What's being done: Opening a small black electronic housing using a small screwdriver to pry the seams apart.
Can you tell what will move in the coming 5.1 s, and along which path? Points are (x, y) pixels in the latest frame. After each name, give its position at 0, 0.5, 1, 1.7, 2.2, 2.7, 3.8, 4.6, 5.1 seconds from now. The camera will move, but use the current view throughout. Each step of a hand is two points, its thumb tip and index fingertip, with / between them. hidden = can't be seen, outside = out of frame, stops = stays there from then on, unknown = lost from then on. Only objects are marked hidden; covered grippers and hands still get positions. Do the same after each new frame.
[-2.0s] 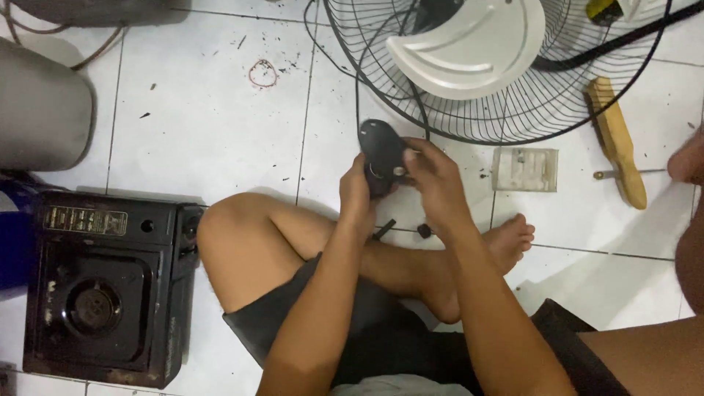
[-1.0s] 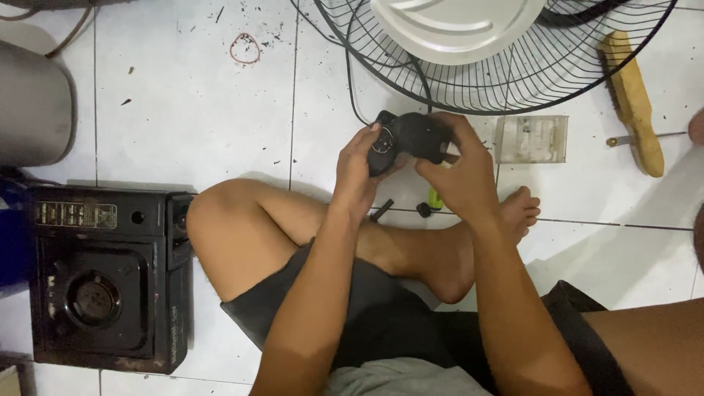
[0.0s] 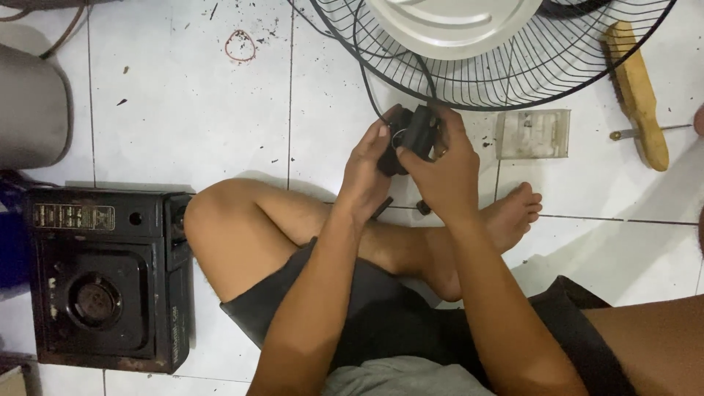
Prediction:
black wired housing body: (395, 141) (398, 141) (401, 138) (400, 136) (398, 135) (387, 136) (379, 150) (368, 144) (372, 144)
black oval housing cover: (419, 133) (412, 137) (412, 136) (402, 121) (400, 125) (386, 132) (385, 149) (374, 143) (377, 143)
left hand: (387, 124)/(399, 103) (391, 128)/(399, 106) (395, 129)/(401, 101) (404, 137)/(400, 112) (386, 127)/(396, 103) (359, 116)/(385, 106) (361, 107)/(382, 127) (346, 108)/(375, 122) (351, 106)/(375, 123)
right hand: (397, 149)/(433, 108) (394, 155)/(427, 109) (397, 157)/(424, 105) (407, 141)/(418, 114) (397, 149)/(410, 125) (381, 159)/(399, 126) (399, 124)/(402, 118) (368, 174)/(381, 162) (373, 170)/(383, 164)

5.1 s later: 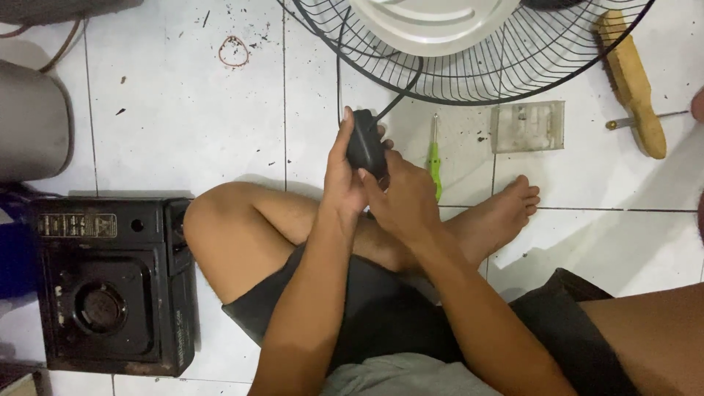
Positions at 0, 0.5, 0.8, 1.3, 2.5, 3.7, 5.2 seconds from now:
black wired housing body: (365, 144) (374, 145) (374, 140) (381, 140) (366, 156) (379, 152) (399, 132)
black oval housing cover: (371, 143) (379, 143) (378, 138) (386, 138) (370, 153) (382, 150) (402, 134)
left hand: (342, 107)/(368, 123) (347, 108)/(370, 119) (393, 134)/(363, 102) (391, 130)/(373, 101) (325, 101)/(357, 130) (348, 108)/(371, 132) (386, 144)/(391, 121)
right hand: (367, 170)/(378, 164) (368, 166)/(384, 158) (379, 167)/(388, 154) (383, 166)/(392, 127) (369, 180)/(371, 138) (377, 169)/(378, 129) (397, 134)/(422, 129)

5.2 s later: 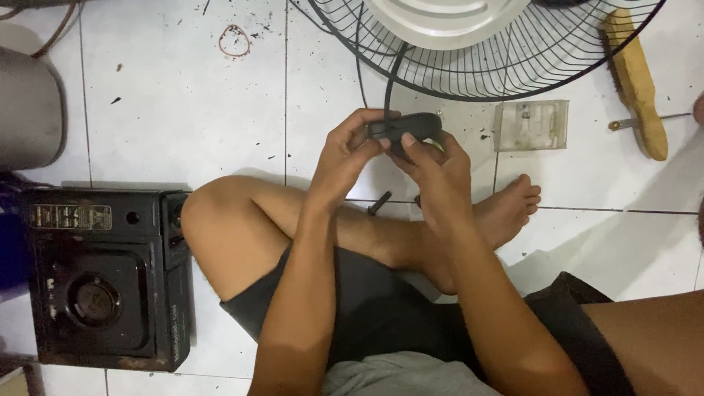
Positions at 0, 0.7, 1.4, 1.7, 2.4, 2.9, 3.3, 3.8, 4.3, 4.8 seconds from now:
black wired housing body: (404, 130) (405, 135) (395, 144) (395, 144) (412, 133) (414, 134) (416, 133) (399, 141) (397, 142) (403, 140)
black oval housing cover: (407, 132) (407, 138) (395, 148) (395, 147) (418, 131) (421, 134) (419, 132) (403, 140) (401, 141) (406, 137)
left hand: (390, 142)/(396, 119) (395, 148)/(395, 116) (405, 162)/(404, 119) (404, 162)/(405, 122) (392, 118)/(409, 110) (398, 131)/(416, 111) (408, 123)/(410, 99) (388, 119)/(401, 110) (387, 120)/(398, 112) (421, 139)/(411, 118)
right hand: (402, 132)/(426, 127) (421, 129)/(424, 116) (423, 128)/(415, 138) (424, 122)/(411, 145) (407, 129)/(431, 102) (411, 132)/(428, 114) (392, 149)/(432, 105) (383, 159)/(420, 114) (383, 158)/(422, 113) (387, 150)/(426, 108)

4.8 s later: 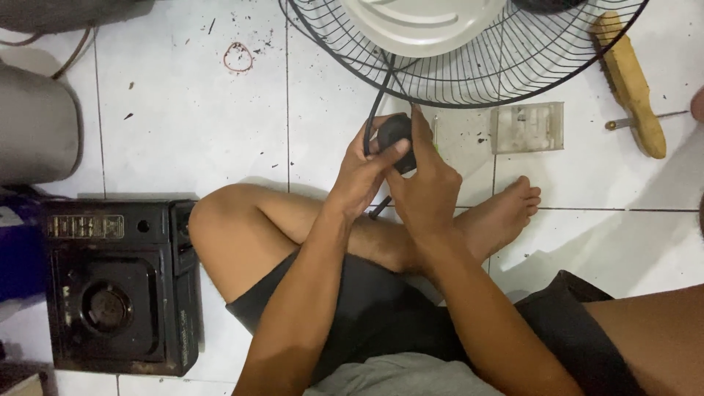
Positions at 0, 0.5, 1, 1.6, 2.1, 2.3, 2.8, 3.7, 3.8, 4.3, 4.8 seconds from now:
black wired housing body: (394, 141) (378, 138) (379, 141) (395, 132) (394, 116) (393, 117) (399, 124) (399, 132) (400, 132) (401, 132) (400, 140)
black oval housing cover: (397, 139) (379, 137) (380, 139) (395, 131) (394, 115) (394, 116) (399, 123) (400, 131) (400, 131) (401, 131) (400, 139)
left hand: (411, 140)/(402, 120) (375, 116)/(374, 112) (378, 119)/(378, 119) (402, 134)/(398, 123) (399, 111)/(394, 107) (401, 112)/(396, 109) (405, 121)/(400, 117) (410, 131)/(402, 123) (412, 131)/(401, 124) (411, 131)/(402, 124) (409, 137)/(404, 133)
right hand: (379, 152)/(415, 109) (397, 142)/(410, 127) (399, 157)/(399, 137) (411, 157)/(417, 136) (456, 165)/(464, 165) (430, 161)/(446, 159) (539, 133)/(542, 123) (523, 114)/(526, 107) (523, 113)/(525, 107) (530, 120)/(527, 111) (536, 122)/(533, 111)

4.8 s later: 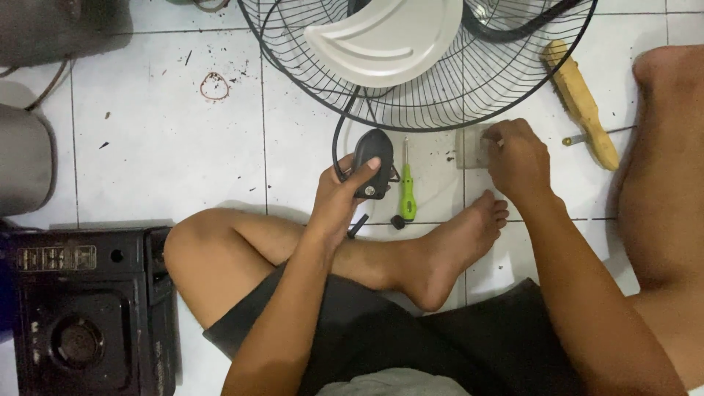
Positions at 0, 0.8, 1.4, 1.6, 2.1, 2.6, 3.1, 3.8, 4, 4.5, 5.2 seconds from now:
black wired housing body: (373, 164) (377, 169) (378, 171) (379, 172) (378, 175) stops
black oval housing cover: (373, 163) (377, 168) (378, 170) (379, 171) (378, 174) (381, 177) stops
left hand: (381, 161)/(377, 157) (380, 168)/(376, 150) (385, 171)/(379, 154) (384, 172)/(380, 155) (383, 171)/(377, 157) (383, 176)/(380, 162) (382, 173)/(379, 157) (391, 179)/(386, 165) (395, 178)/(390, 166) (389, 178)/(386, 163) (376, 173)/(379, 165)
right hand: (495, 144)/(492, 135) (423, 155)/(425, 151) (393, 151)/(400, 141) (391, 152)/(399, 139) (424, 163)/(433, 158) (491, 147)/(490, 135) (492, 144)/(491, 137) (397, 157)/(401, 154) (398, 157)/(401, 151) (396, 153)/(404, 149) (497, 150)/(491, 135)

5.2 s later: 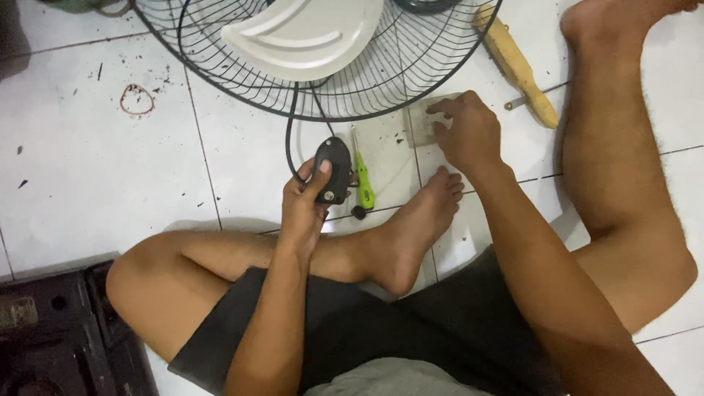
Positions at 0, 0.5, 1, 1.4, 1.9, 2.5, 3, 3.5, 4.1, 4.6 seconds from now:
black wired housing body: (332, 171) (330, 171) (326, 167) (317, 164) (313, 164) (326, 166) (333, 167) (319, 161) stops
black oval housing cover: (332, 171) (330, 171) (326, 166) (317, 163) (313, 163) (326, 166) (333, 167) (319, 161) stops
left hand: (325, 166)/(328, 157) (326, 163)/(329, 157) (317, 159)/(322, 150) (312, 153)/(318, 147) (307, 155)/(314, 149) (318, 158)/(323, 152) (325, 156)/(328, 151) (313, 154)/(315, 148) (312, 152)/(314, 150) (307, 151)/(311, 151)
right hand: (442, 125)/(433, 111) (437, 123)/(431, 115) (373, 172)/(378, 160) (333, 194)/(332, 189) (324, 190)/(340, 180) (437, 120)/(435, 107) (432, 121)/(434, 112) (335, 187)/(335, 179) (317, 189)/(319, 185) (320, 202)/(314, 190)

